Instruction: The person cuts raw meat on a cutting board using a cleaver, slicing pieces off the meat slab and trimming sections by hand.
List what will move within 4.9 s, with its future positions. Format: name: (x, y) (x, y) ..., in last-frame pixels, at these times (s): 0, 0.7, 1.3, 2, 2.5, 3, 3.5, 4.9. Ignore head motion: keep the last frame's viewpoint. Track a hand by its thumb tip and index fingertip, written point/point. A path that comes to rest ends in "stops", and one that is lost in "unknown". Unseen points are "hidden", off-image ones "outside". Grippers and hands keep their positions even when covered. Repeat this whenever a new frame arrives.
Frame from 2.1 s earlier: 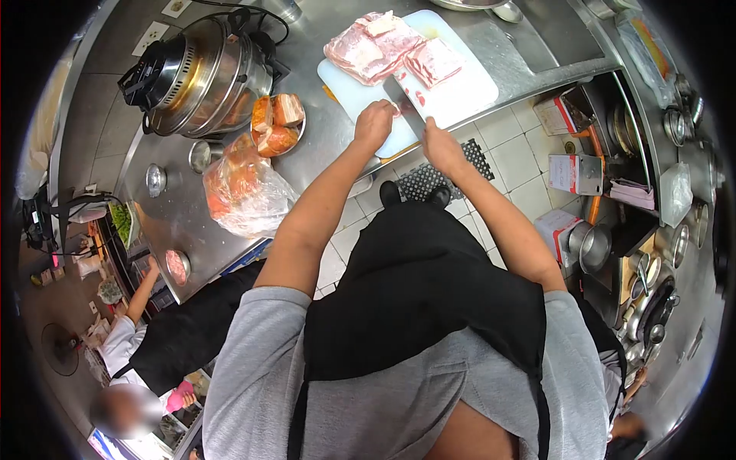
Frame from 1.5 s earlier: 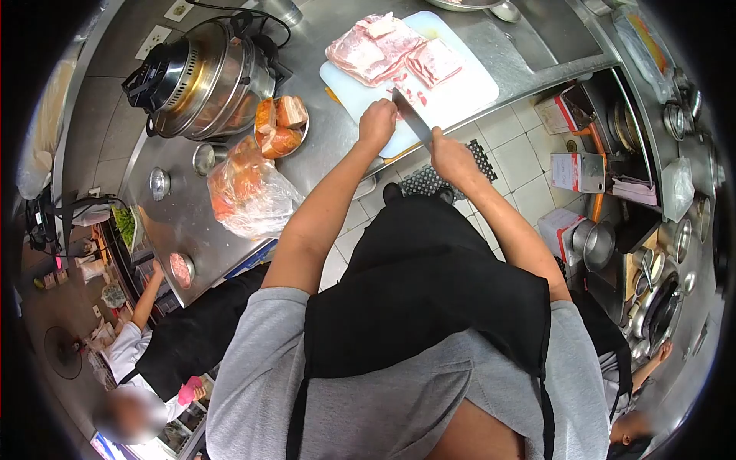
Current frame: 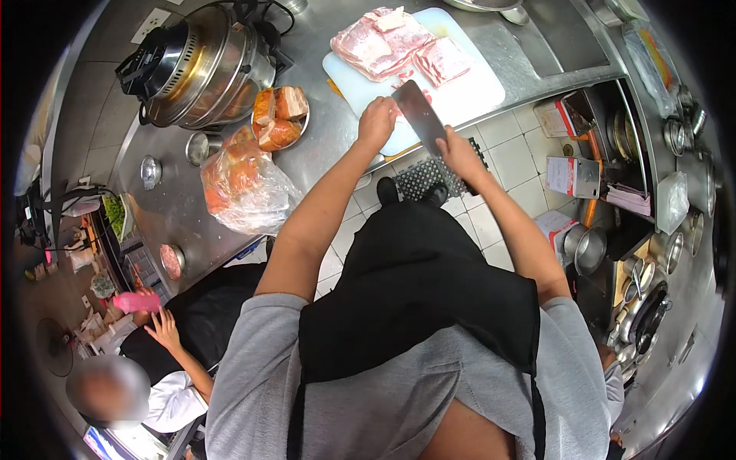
steel cleaver: (422, 118) (397, 103) (410, 121) (433, 99) (465, 119) (505, 176) (513, 241) (549, 160)
small bunch of raw meat bits: (394, 109) (395, 105) (395, 114) (399, 101) (410, 94) (414, 108) (446, 19) hidden
small fatty pork chunk: (388, 20) (388, 20) (388, 20) (388, 20) (388, 20) (388, 20) (388, 20) (411, 97)
left hand: (393, 111)/(395, 108) (395, 111)/(393, 113) (391, 116)/(389, 116) (391, 99)/(391, 93) (400, 61)/(408, 69) (423, 115)/(421, 108) (459, 18)/(450, 16) (409, 105)/(401, 89)
right hand: (440, 139)/(444, 131) (424, 134)/(421, 122) (435, 150)/(434, 142) (442, 124)/(444, 121) (471, 143)/(467, 138) (509, 201)/(508, 195) (508, 257)/(505, 256) (532, 193)/(540, 186)

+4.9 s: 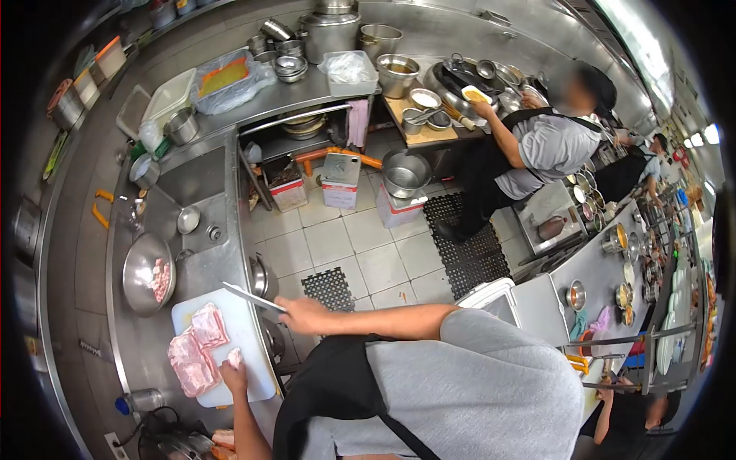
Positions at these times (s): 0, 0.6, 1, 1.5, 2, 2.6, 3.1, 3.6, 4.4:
steel cleaver: (255, 299) (236, 305) (292, 255) (397, 269) (414, 295) stops
small fatty pork chunk: (235, 359) (226, 362) stops
left hand: (240, 363)/(228, 363) (235, 365)/(219, 364) (231, 363)/(219, 360) (221, 360)/(211, 367) stops
right hand: (281, 317)/(279, 305) (273, 328)/(266, 315) (322, 273)/(316, 262) (409, 283)/(407, 277) (422, 303)/(423, 306) (417, 298)/(417, 300) (418, 302)/(418, 305) stops

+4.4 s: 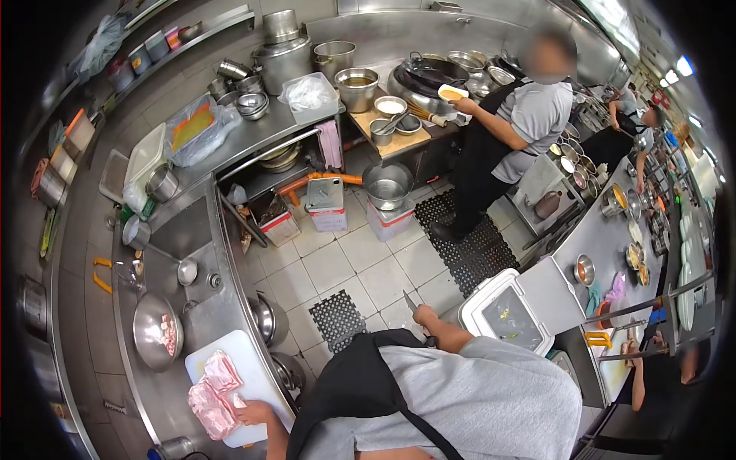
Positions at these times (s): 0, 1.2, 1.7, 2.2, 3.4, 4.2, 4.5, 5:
steel cleaver: (411, 304) (381, 291) (319, 298) (245, 397) (249, 409) (250, 403) (249, 407) (248, 389)
small fatty pork chunk: (238, 401) (238, 400) (230, 407) (251, 407) (257, 401) (256, 397) (257, 402) (255, 403)
left hand: (243, 402)/(233, 410) (243, 395)/(230, 398) (236, 414)/(221, 410) (248, 414)/(242, 416) (254, 408)/(253, 406) (248, 407)/(250, 404) (245, 411)/(248, 410) (256, 413)/(250, 415)
right hand: (418, 316)/(419, 315) (395, 305)/(394, 301) (341, 298)/(338, 292) (261, 390)/(256, 384) (254, 404)/(254, 399) (256, 393)/(252, 388) (253, 397)/(250, 394) (259, 382)/(264, 378)

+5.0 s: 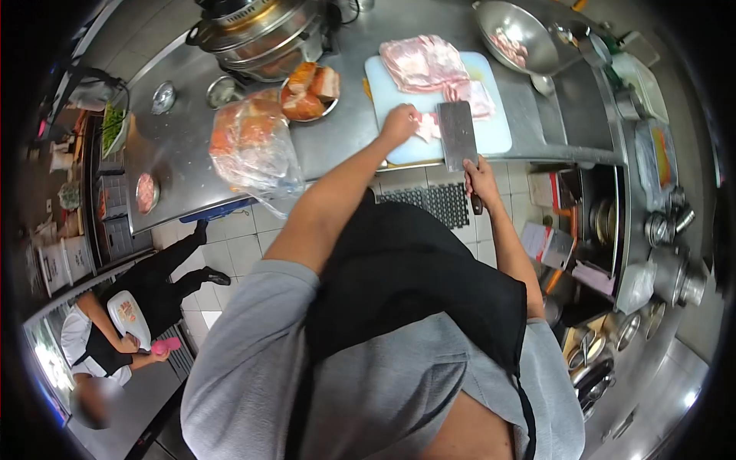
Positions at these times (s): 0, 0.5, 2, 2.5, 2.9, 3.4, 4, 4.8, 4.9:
steel cleaver: (458, 138) (439, 137) (479, 170) (446, 144) (448, 144) (444, 125) (455, 139) stops
small fatty pork chunk: (424, 125) (421, 128) (394, 91) stops
left hand: (417, 124)/(415, 116) (421, 122)/(414, 112) (433, 128)/(439, 121) (430, 136)/(434, 129) (432, 135)/(436, 127) (430, 130)/(432, 132) (428, 131)/(432, 122) (425, 131)/(427, 125) (429, 138)/(430, 129)
right hand: (466, 159)/(466, 164) (450, 162)/(455, 159) (473, 199)/(473, 208) (452, 177)/(455, 174) (451, 185)/(456, 177) (448, 164)/(451, 159) (459, 171)/(463, 170) (443, 175)/(448, 164) (443, 170)/(451, 164)

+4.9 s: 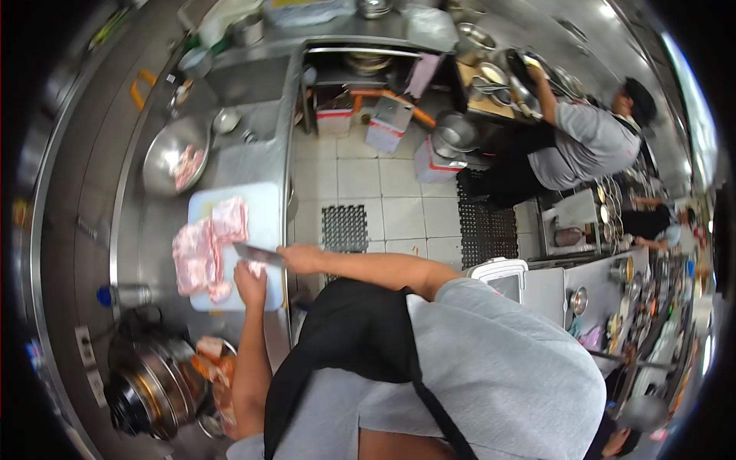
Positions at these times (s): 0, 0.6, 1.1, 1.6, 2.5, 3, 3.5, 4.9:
steel cleaver: (259, 254) (257, 223) (270, 232) (270, 246) (450, 248) (461, 260) (454, 265) (454, 268)
thin raw pork slice: (255, 268) (247, 263) (241, 259) (237, 266) hidden hidden hidden hidden
left hand: (259, 270)/(251, 267) (258, 253)/(250, 248) (233, 251)/(236, 245) (219, 255)/(228, 252) (241, 253)/(238, 262) (247, 252)/(244, 261) (261, 249)/(255, 258) (246, 249)/(241, 258)
right hand: (286, 263)/(282, 253) (279, 233)/(275, 235) (292, 240)/(288, 242) (289, 255)/(286, 256) (451, 262)/(452, 260) (463, 277)/(460, 274) (457, 280)/(455, 279) (453, 284)/(451, 285)

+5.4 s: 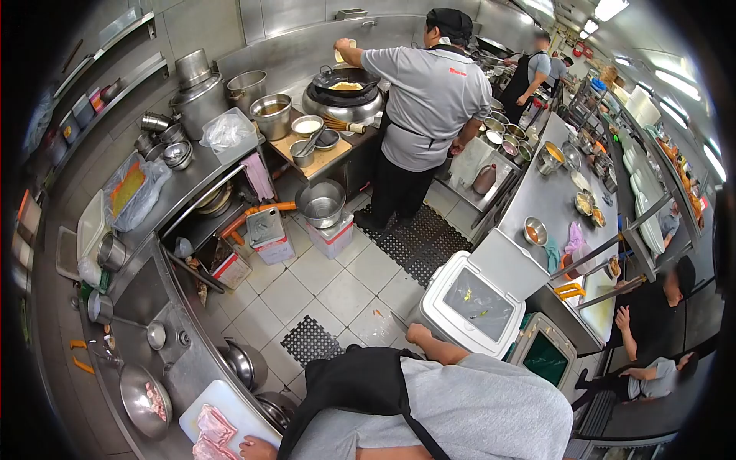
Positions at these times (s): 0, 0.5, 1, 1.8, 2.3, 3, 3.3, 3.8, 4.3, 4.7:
steel cleaver: (400, 322) (399, 323) (399, 324) (340, 334) (263, 439) (266, 457) (248, 444) (262, 451) (266, 451) (258, 454)
left hand: (239, 436)/(243, 444) (239, 434)/(243, 442) (241, 436)/(244, 445) (253, 440)/(250, 440) outside outside outside outside outside outside
right hand: (411, 335)/(412, 335) (411, 337)/(413, 337) (411, 337)/(413, 338) (358, 333)/(358, 329) (286, 432)/(283, 427) (272, 440)/(268, 436) (255, 429)/(252, 425) (268, 434)/(266, 429) stops

